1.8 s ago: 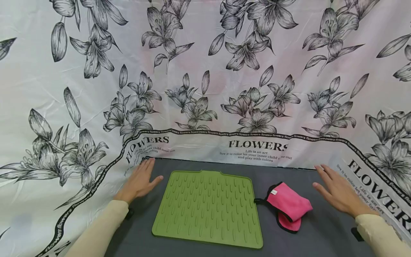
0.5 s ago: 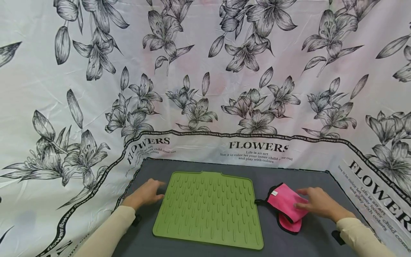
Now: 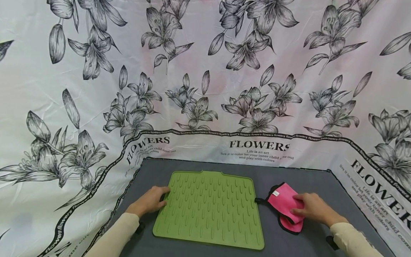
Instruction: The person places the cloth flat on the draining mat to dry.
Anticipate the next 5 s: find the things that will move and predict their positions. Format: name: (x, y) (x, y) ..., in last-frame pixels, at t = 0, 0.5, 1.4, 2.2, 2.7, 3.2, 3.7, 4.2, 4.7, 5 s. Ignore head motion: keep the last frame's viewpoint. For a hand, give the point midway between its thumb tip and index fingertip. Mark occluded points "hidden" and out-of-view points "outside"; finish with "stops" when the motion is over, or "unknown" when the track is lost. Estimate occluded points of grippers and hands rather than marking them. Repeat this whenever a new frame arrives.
pink cloth with black trim: (288, 206) (286, 206) (287, 193) (245, 171) (220, 185) (215, 196) stops
left hand: (174, 195) (172, 195) (172, 196) (172, 196) (172, 195) (172, 195) (171, 191) (177, 178) (190, 177) (201, 182)
right hand: (294, 204) (293, 205) (296, 189) (258, 164) (231, 177) (222, 194) (225, 184) (234, 179) (240, 185) (241, 192)

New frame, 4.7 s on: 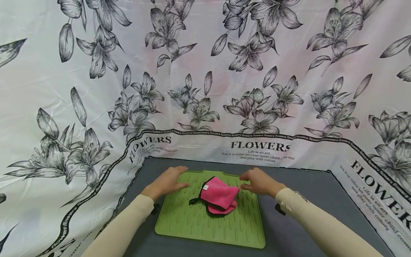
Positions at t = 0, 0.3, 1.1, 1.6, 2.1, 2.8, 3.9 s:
pink cloth with black trim: (219, 195) (219, 195) (222, 197) (223, 195) (227, 191) (215, 197) (214, 197)
left hand: (192, 176) (203, 181) (214, 195) (214, 192) (207, 187) (191, 181) (204, 179)
right hand: (242, 185) (243, 192) (237, 203) (243, 193) (248, 187) (247, 177) (258, 190)

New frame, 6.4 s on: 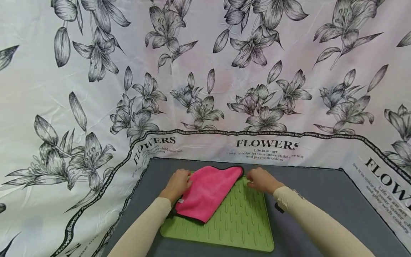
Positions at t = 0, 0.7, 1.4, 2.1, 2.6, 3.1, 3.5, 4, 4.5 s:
pink cloth with black trim: (207, 191) (210, 191) (209, 189) (211, 186) (210, 185) (209, 184) (213, 189) (216, 203) (216, 203)
left hand: (195, 177) (212, 190) (214, 209) (206, 195) (203, 193) (202, 194) (202, 193) (208, 214) (192, 215)
right hand: (251, 184) (245, 193) (233, 200) (227, 198) (223, 195) (220, 195) (233, 196) (245, 212) (243, 216)

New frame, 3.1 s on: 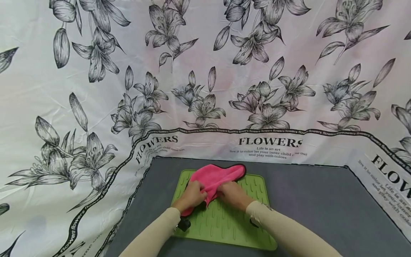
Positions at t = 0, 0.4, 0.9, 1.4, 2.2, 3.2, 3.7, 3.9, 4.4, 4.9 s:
pink cloth with black trim: (212, 183) (215, 188) (219, 202) (219, 202) (219, 201) (221, 206) stops
left hand: (205, 193) (205, 191) (210, 212) (195, 214) (188, 222) (192, 227) (189, 191) (191, 182) (197, 176) (201, 179)
right hand: (223, 194) (235, 194) (248, 210) (246, 215) (247, 236) (256, 239) (250, 201) (252, 191) (254, 182) (252, 182)

